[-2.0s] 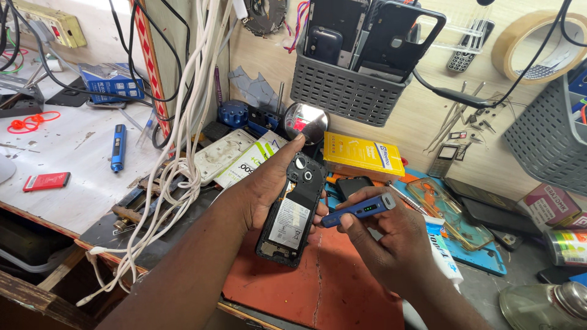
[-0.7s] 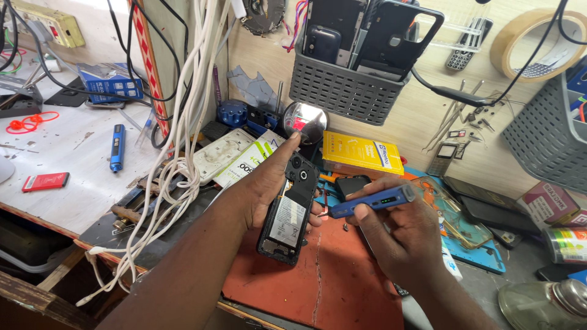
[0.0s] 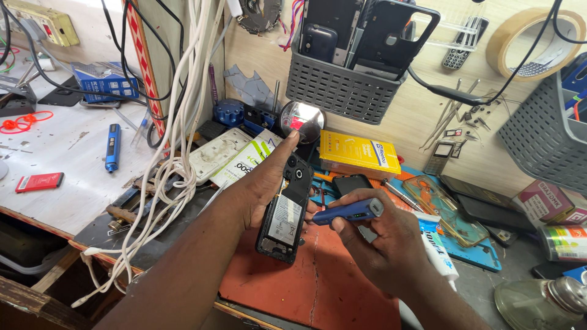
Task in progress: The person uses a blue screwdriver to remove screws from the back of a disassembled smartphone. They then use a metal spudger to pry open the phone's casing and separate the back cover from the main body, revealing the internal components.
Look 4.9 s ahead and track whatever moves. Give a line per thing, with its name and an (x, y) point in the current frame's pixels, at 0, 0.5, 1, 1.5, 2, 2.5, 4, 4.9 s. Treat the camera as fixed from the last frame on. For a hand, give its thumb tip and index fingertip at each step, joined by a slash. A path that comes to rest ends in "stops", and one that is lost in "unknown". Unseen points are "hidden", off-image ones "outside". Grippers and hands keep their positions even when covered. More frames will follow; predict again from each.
black smartphone with its back removed: (285, 210) (285, 208) (286, 209) (285, 209) (289, 212) (290, 222) (306, 173) (319, 190)
blue electric screwdriver: (347, 212) (366, 202) (345, 221) (330, 245) stops
left hand: (293, 128)/(315, 186) (289, 129)/(311, 187) (291, 127)/(314, 179) (289, 128)/(311, 179) (304, 141)/(330, 190) (316, 160)/(327, 209) (333, 169)/(308, 144) (345, 194)/(321, 155)
right hand: (337, 222)/(348, 202) (360, 208)/(367, 188) (337, 212)/(361, 175) (333, 228)/(350, 180) (336, 219)/(347, 178) (340, 218)/(345, 197) (335, 210)/(325, 213) (332, 236)/(331, 237)

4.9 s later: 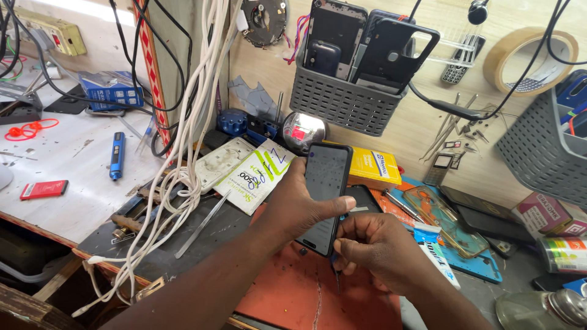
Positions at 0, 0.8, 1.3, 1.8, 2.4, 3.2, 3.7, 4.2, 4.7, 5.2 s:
curved metal tweezers: (449, 126) (449, 126) (449, 126) (449, 126) (449, 126) (449, 126) (449, 126) (466, 138) (494, 123) (489, 133)
left hand: (350, 203)/(325, 165) (359, 215)/(330, 174) (355, 213)/(333, 170) (349, 202)/(306, 158) (350, 205)/(322, 167) (342, 203)/(314, 167) (351, 206)/(323, 174) (351, 207)/(325, 175) (351, 199)/(327, 166) (351, 199)/(325, 167)
right hand: (335, 246)/(334, 246) (342, 254)/(345, 258) (339, 251)/(341, 255) (384, 234)/(395, 234) (384, 247)/(392, 247) (389, 225)/(396, 225) (450, 170)/(462, 166) (428, 164)/(427, 163) (460, 144)/(462, 139) (447, 153)/(455, 141)

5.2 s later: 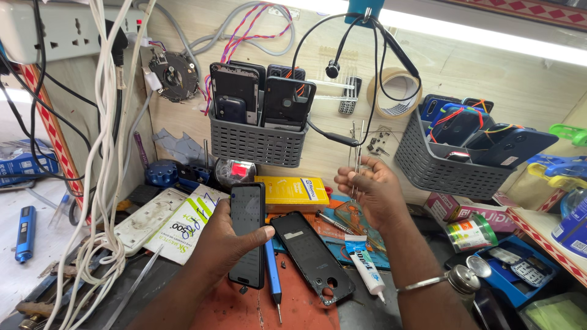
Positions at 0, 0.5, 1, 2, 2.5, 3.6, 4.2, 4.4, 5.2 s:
black smartphone with its back removed: (246, 235) (244, 232) (227, 223) (226, 222) (227, 224) stops
curved metal tweezers: (358, 160) (372, 148) (299, 229) (299, 247) (303, 249) (307, 221) (309, 222) (311, 223) (292, 219)
left hand: (271, 231)/(250, 204) (265, 225)/(251, 201) (236, 205)/(238, 196) (239, 208)/(235, 196) (241, 211)/(238, 197) stops
right hand: (350, 173)/(357, 160) (372, 148)/(370, 147) (290, 228)/(288, 218) (285, 247)/(282, 236) (285, 248)/(286, 237) (289, 238)/(291, 227) (293, 240)/(295, 227) (293, 241)/(296, 226) (283, 246)/(290, 218)

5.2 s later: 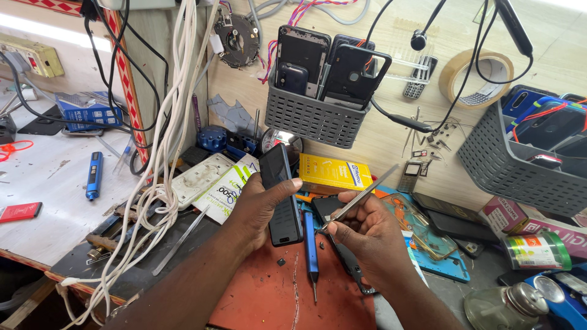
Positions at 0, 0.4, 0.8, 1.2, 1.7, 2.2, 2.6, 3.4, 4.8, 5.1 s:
black smartphone with its back removed: (281, 195) (288, 208) (288, 209) (282, 202) (283, 204) (282, 205) (287, 210) (301, 228) (263, 192) (277, 190)
curved metal tweezers: (360, 196) (358, 196) (347, 205) (376, 218) (372, 240) (370, 239) (355, 205) hidden (348, 193) (348, 193)
silver pen-shaped pry tool: (256, 123) (256, 123) (256, 123) (256, 123) (256, 123) (256, 123) hidden hidden (352, 197) (354, 206)
left hand: (297, 184)/(291, 172) (309, 201)/(306, 182) (308, 202)/(302, 182) (300, 189)/(302, 181) (301, 190)/(301, 183) (300, 191)/(303, 184) (308, 200)/(280, 192) (317, 205)/(287, 199) (278, 179)/(281, 174) (295, 176)/(278, 173)
right hand: (332, 225)/(340, 199) (333, 227)/(341, 202) (336, 229)/(339, 207) (327, 236)/(336, 221) (319, 242)/(326, 234) (322, 238)/(325, 226) (357, 241)/(369, 220) (255, 150)/(254, 145) (330, 188)/(338, 191) (329, 206)/(328, 198)

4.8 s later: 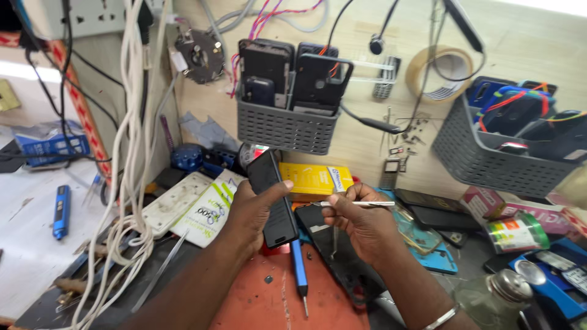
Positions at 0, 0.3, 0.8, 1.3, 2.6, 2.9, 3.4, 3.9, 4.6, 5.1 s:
black smartphone with its back removed: (272, 199) (285, 197) (290, 193) (289, 193) (291, 192) (291, 193) (292, 192) (289, 199) (299, 212) (295, 212)
silver pen-shaped pry tool: (360, 204) (362, 212) (359, 218) (358, 226) (358, 220) (356, 226) (355, 220) (340, 208) (314, 216) (317, 220)
left hand: (289, 186)/(289, 181) (304, 184)/(285, 179) (307, 180)/(289, 173) (307, 182)/(286, 175) (308, 177)/(298, 174) (308, 178)/(294, 174) (304, 173)/(302, 175) (315, 191)/(284, 182) (325, 206)/(287, 193) (322, 207)/(282, 194)
right hand: (338, 195)/(345, 197) (337, 213)/(335, 204) (331, 223)/(329, 215) (326, 225)/(326, 222) (329, 222)/(328, 215) (324, 227)/(323, 222) (334, 219)/(330, 211) (327, 215)/(325, 218) (320, 243)/(321, 228) (314, 241)/(315, 236)

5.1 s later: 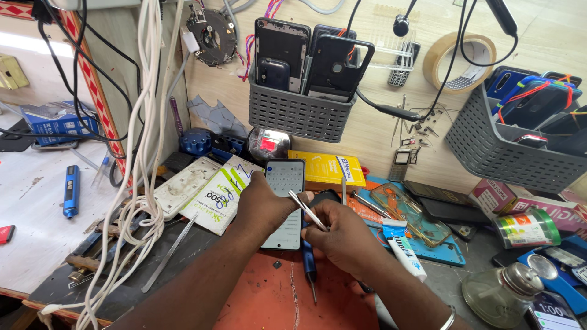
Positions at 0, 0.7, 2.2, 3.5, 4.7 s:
black smartphone with its back removed: (283, 204) (280, 202) (269, 198) (278, 185) (290, 198)
left hand: (311, 197)/(270, 186) (308, 193)/(277, 186) (295, 193)/(252, 178) (298, 170)/(280, 164) (311, 181)/(291, 175)
right hand: (304, 232)/(306, 226) (301, 231)/(303, 230) (298, 226)/(298, 234) (306, 216)/(298, 222) (314, 211)/(313, 221)

